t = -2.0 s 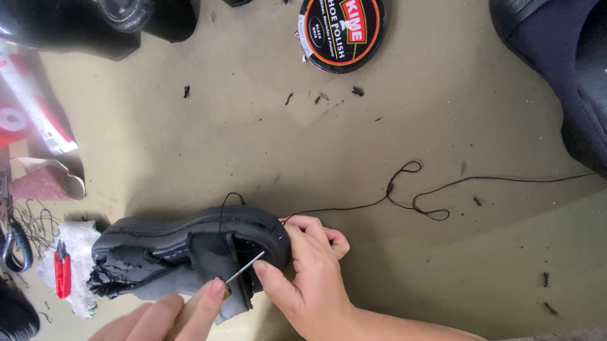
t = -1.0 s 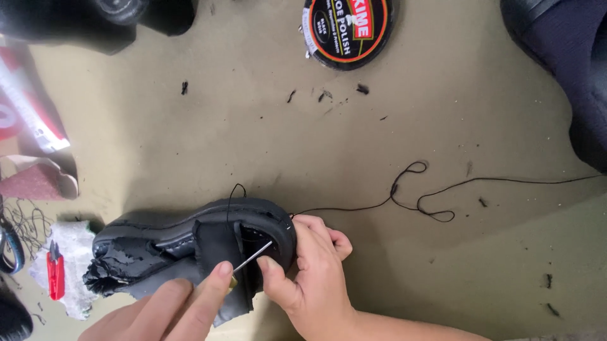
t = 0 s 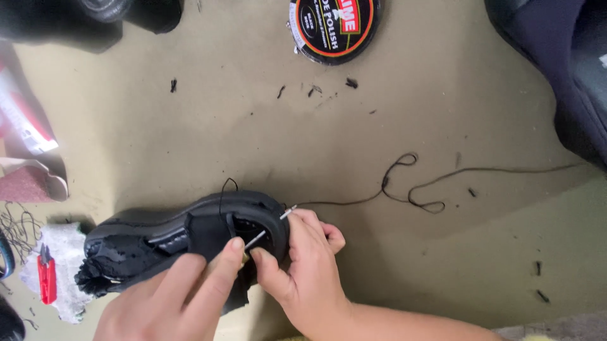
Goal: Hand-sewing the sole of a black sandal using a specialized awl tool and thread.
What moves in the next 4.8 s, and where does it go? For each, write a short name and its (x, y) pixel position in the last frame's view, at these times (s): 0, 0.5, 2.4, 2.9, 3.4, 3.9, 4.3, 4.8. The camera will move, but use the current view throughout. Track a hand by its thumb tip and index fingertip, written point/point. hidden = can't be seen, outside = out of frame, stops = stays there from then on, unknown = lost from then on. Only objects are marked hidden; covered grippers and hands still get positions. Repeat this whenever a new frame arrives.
black sandal: (186, 242) (131, 294) (94, 305) (93, 318) (35, 328) outside hidden hidden
wooden-handled awl: (241, 257) (206, 306) (167, 306) (165, 338) outside hidden hidden hidden
long black thread: (384, 189) (335, 188) hidden (379, 178) (351, 123) (263, 134) outside outside
left hand: (201, 264)/(229, 236) (148, 330)/(191, 298) (157, 328)/(145, 296) outside/(142, 325) outside/(52, 334) unknown
right hand: (256, 249)/(270, 247) (322, 212)/(332, 217) unknown

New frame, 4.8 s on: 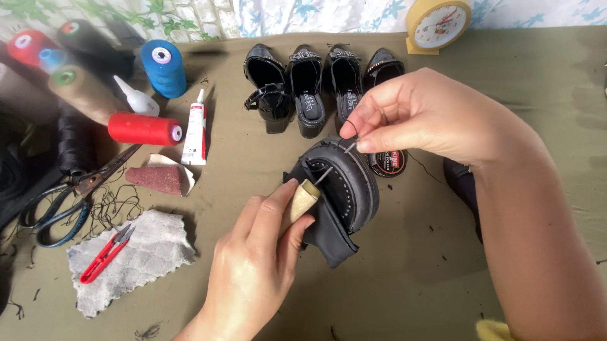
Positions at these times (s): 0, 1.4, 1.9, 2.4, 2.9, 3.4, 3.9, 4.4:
black sandal: (329, 201) (328, 208) (322, 203) (316, 200) (316, 195) (314, 198) (323, 205) (328, 205)
wooden-handled awl: (304, 197) (304, 204) (298, 198) (299, 199) (303, 209) (305, 220) (309, 235) (306, 248)
long black thread: (355, 134) (385, 165) hidden hidden hidden hidden hidden hidden
left hand: (303, 220)/(293, 186) (303, 228)/(288, 192) (297, 222)/(281, 188) (294, 223)/(298, 204) (299, 237)/(294, 212) (303, 245)/(302, 230) (306, 267)/(298, 237) (305, 280)/(293, 243)
right hand: (361, 145)/(350, 142) (386, 161)/(374, 143) (335, 180)/(356, 142) (339, 169)/(356, 145) (350, 170)/(359, 148) (352, 176)/(363, 157) (359, 189)/(370, 166) (377, 183)/(382, 158)

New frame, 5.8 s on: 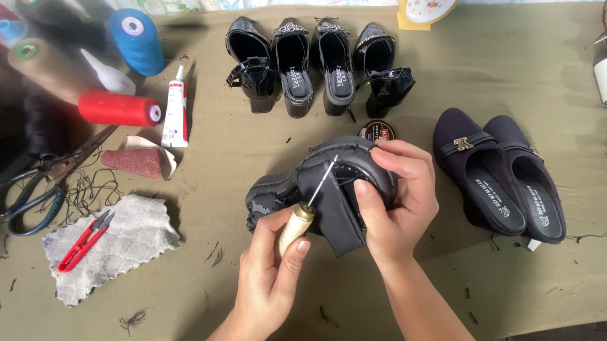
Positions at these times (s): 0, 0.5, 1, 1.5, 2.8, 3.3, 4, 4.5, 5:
black sandal: (322, 192) (322, 196) (323, 197) (325, 197) (325, 195) (324, 198) (325, 199) (325, 196) (303, 202)
wooden-handled awl: (300, 218) (291, 212) (288, 212) (288, 213) (285, 225) (288, 221) (288, 220) (284, 220) (224, 250)
left hand: (302, 243)/(301, 217) (289, 228)/(286, 200) (283, 227)/(281, 199) (281, 227)/(280, 201) (280, 244)/(275, 215) (284, 240)/(281, 210) (283, 236)/(281, 208) (279, 237)/(277, 209) (230, 272)/(230, 227)

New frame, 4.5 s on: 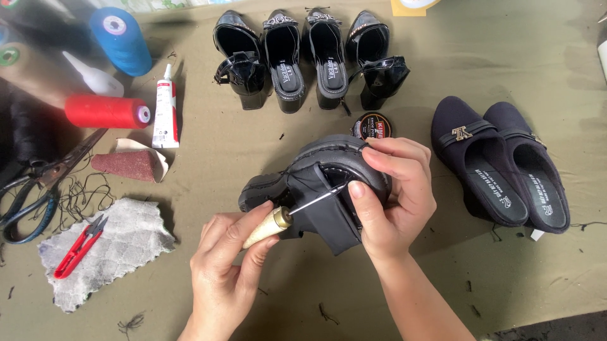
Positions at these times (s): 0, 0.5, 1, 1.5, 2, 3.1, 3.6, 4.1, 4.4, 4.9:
black sandal: (316, 194) (293, 199) (279, 224) (266, 237) (269, 249) (263, 262) (260, 266) (261, 259) (264, 258) (266, 263)
wooden-handled awl: (276, 220) (213, 253) (282, 188) (284, 182) (311, 176) (317, 186) (315, 191) (304, 185) (318, 198) (311, 197)
long black thread: hidden hidden (422, 194) (363, 179) (384, 168) (413, 160) (409, 172) (404, 184) (415, 173) (412, 177)
left hand: (271, 237)/(268, 209) (220, 276)/(219, 229) (284, 198)/(268, 196) (291, 193)/(279, 189) (316, 183)/(306, 183) (315, 188)/(310, 182) (306, 195)/(305, 186) (318, 188)/(312, 184) (313, 195)/(318, 182) (306, 197)/(309, 195)
right hand: (358, 180)/(366, 159) (349, 176)/(361, 147) (339, 197)/(343, 167) (364, 183)/(360, 188) (412, 145)/(413, 160) (462, 136)/(456, 146) unknown

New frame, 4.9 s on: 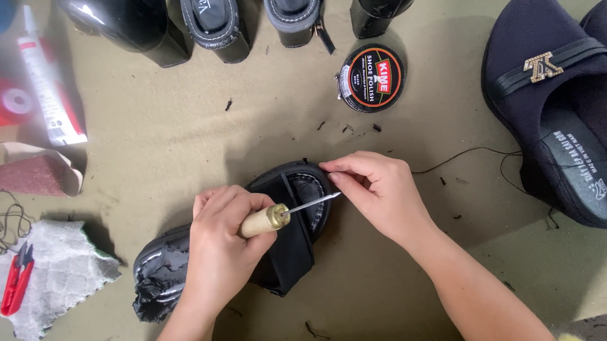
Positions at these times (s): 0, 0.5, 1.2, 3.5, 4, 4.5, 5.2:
black sandal: (256, 246) (230, 239) (232, 251) (233, 268) (233, 268) (233, 268) (231, 257)
wooden-handled awl: (272, 219) (312, 259) (260, 253) hidden (83, 299) (253, 309) (276, 281)
long black thread: (432, 169) (433, 165) (443, 160) (403, 159) stops
left hand: (267, 217)/(269, 218) (304, 233)/(291, 239) (277, 248)/(273, 248) unknown
right hand: (334, 175)/(323, 169) (336, 174)/(321, 170) (342, 203)/(330, 200) unknown

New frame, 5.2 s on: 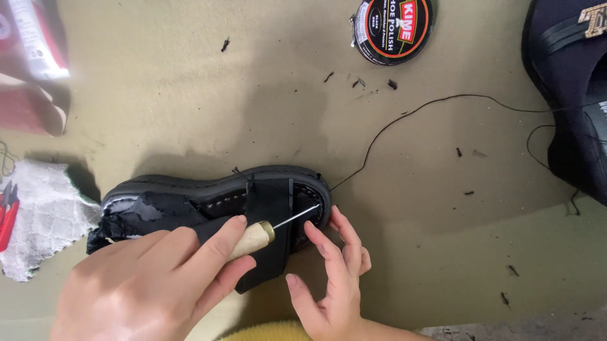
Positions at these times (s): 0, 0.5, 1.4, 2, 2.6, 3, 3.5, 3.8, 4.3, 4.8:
black sandal: (216, 210) (214, 216) (210, 222) (209, 223) (207, 223) (224, 214) (191, 257) (117, 329) (210, 253) (201, 226)
wooden-handled awl: (258, 236) (281, 232) (295, 228) (303, 225) (311, 219) (273, 230) outside outside outside (179, 299)
left hand: (245, 250)/(233, 224) (274, 246)/(250, 217) (292, 247)/(268, 211) (307, 240)/(275, 212) (319, 233)/(286, 206) (254, 247)/(248, 210) outside/(14, 340) outside outside (178, 327)/(138, 307)
right hand: (290, 278)/(308, 229) (295, 280)/(315, 224) (301, 279)/(305, 233) (302, 272)/(302, 242) (303, 272)/(301, 241) (327, 286)/(342, 238) outside/(221, 266) outside (322, 293)/(297, 214) (297, 205)/(280, 178)

